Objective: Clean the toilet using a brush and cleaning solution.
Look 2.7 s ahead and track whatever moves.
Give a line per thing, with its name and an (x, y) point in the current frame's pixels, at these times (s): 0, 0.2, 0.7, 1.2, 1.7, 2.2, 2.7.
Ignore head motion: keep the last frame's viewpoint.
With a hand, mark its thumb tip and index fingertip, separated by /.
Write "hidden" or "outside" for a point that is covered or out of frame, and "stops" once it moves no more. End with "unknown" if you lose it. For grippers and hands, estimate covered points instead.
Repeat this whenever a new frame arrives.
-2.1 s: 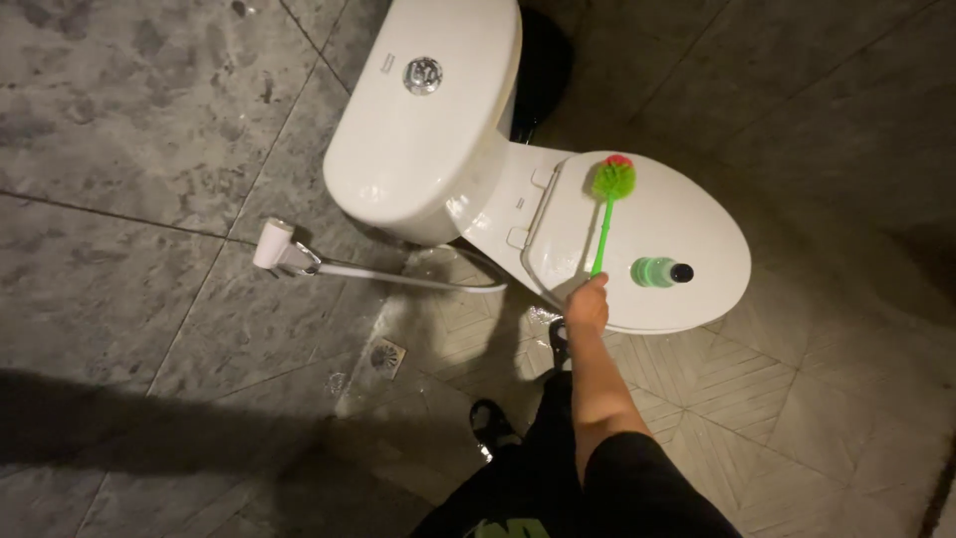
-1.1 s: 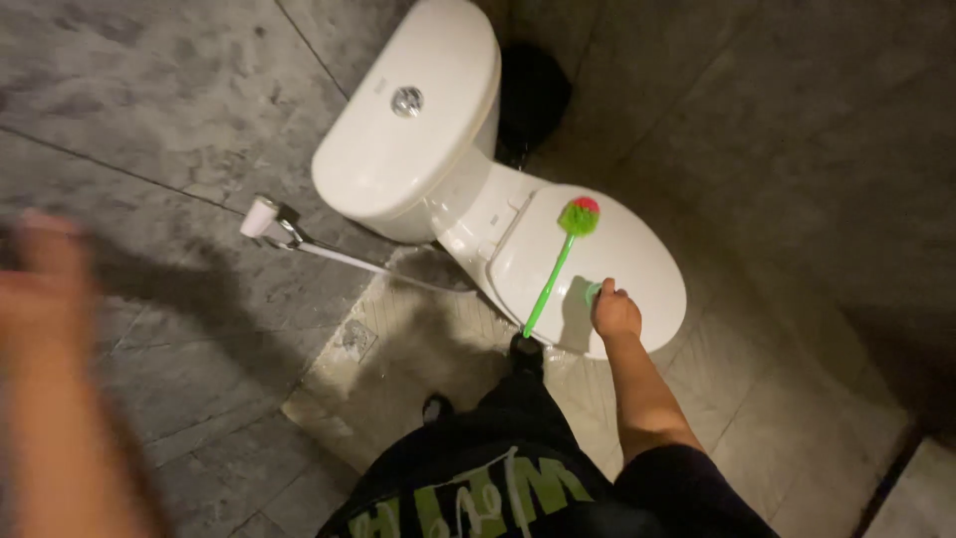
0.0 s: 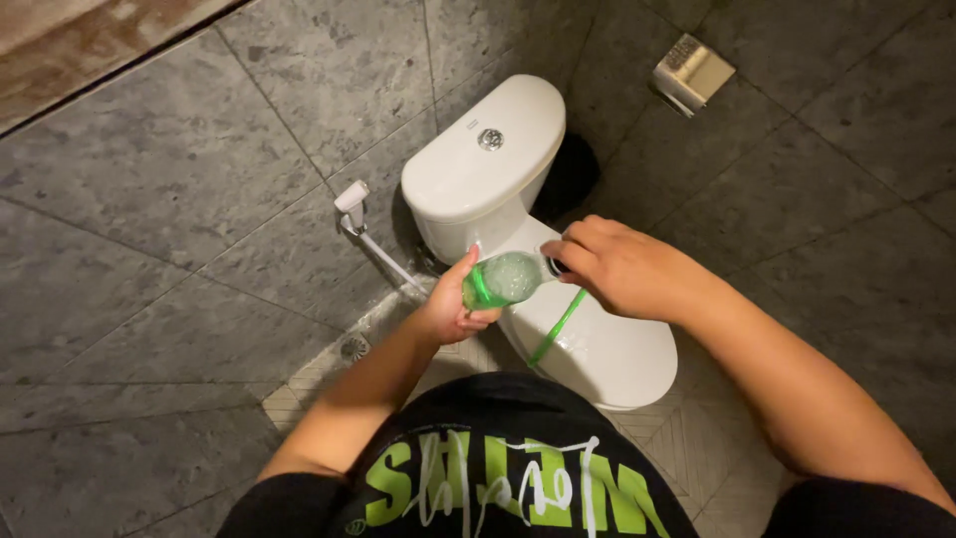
clear bottle of green cleaning solution: (506, 279) (518, 268) (530, 273) (563, 287) (607, 270) (645, 253) (636, 230)
black bottle cap: (559, 263) (575, 271) (608, 289) (631, 312) (657, 293) (692, 272) (702, 266)
left hand: (470, 247)/(507, 279) (477, 237)/(513, 263) (490, 250)/(499, 247) (522, 271)/(523, 252) (552, 267)/(546, 246) (567, 249)/(575, 249) (560, 238)/(567, 235)
right hand: (563, 283)/(550, 255) (594, 264)/(591, 229) (597, 305)/(612, 277) (616, 327)/(633, 301) (640, 313)/(653, 286) (679, 287)/(688, 270) (696, 275)/(697, 257)

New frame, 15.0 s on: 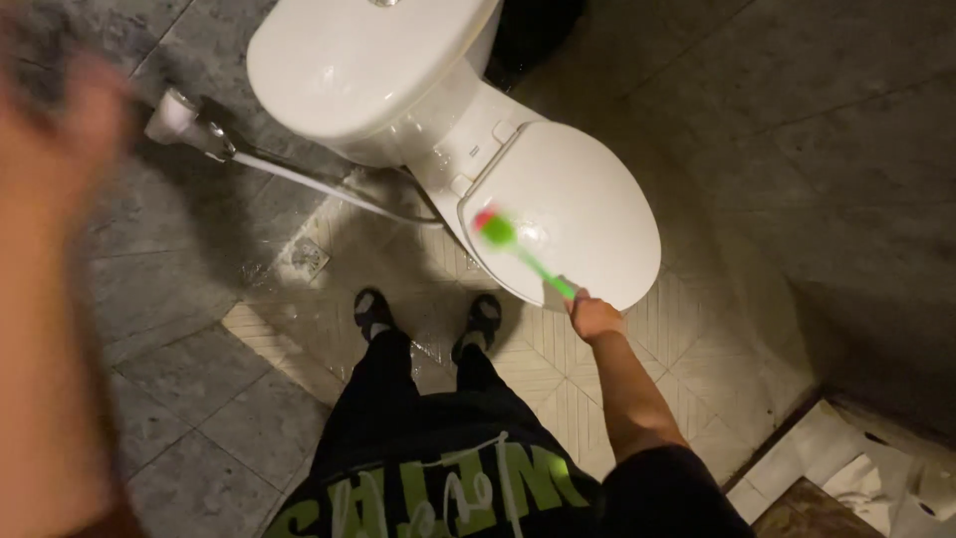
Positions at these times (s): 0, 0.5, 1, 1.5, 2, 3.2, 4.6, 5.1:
green toilet brush with red tip: (524, 256) (607, 240) (546, 260) (556, 233) (600, 216) (508, 176) (509, 298) (590, 288)
right hand: (579, 290)/(594, 298) (591, 293)/(603, 307) (592, 302)/(606, 312) (592, 288)/(601, 289) (595, 275)/(602, 276) (564, 214)/(572, 216) (556, 332)/(567, 340) (568, 340)/(575, 351)

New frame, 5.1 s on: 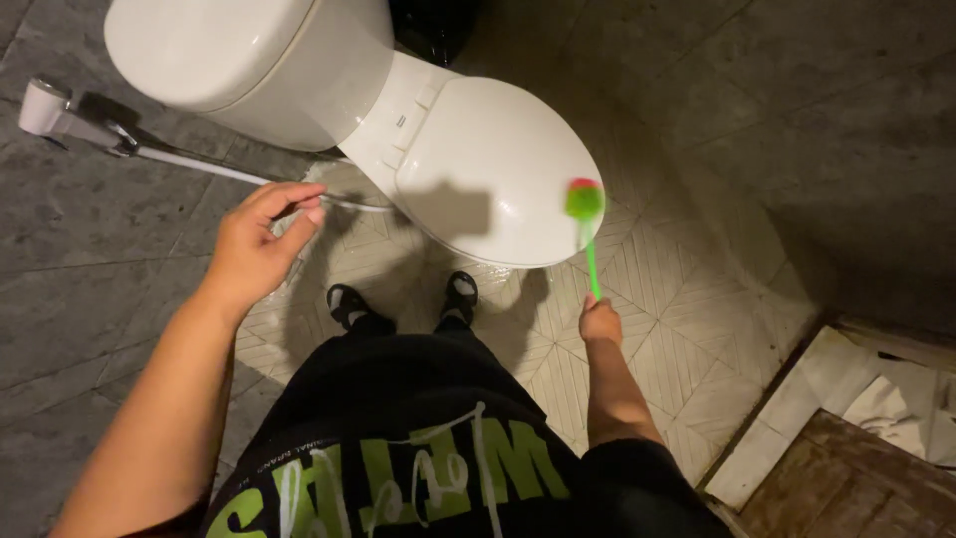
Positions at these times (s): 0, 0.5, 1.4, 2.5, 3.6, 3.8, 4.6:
green toilet brush with red tip: (589, 241) (522, 269) (553, 269) (597, 273) (526, 282) (593, 240) (502, 226)
left hand: (317, 217)/(318, 191) (326, 211)/(328, 185) (345, 204)/(350, 178) (376, 200)/(386, 177) (350, 217)/(356, 192) (325, 220)/(329, 195) (284, 228)/(282, 201)
right hand: (580, 298)/(592, 307) (567, 307)/(582, 315) (581, 320)/(591, 334) (590, 332)/(602, 346) (565, 309)/(585, 318) (583, 290)/(588, 307) (561, 255)/(578, 264)

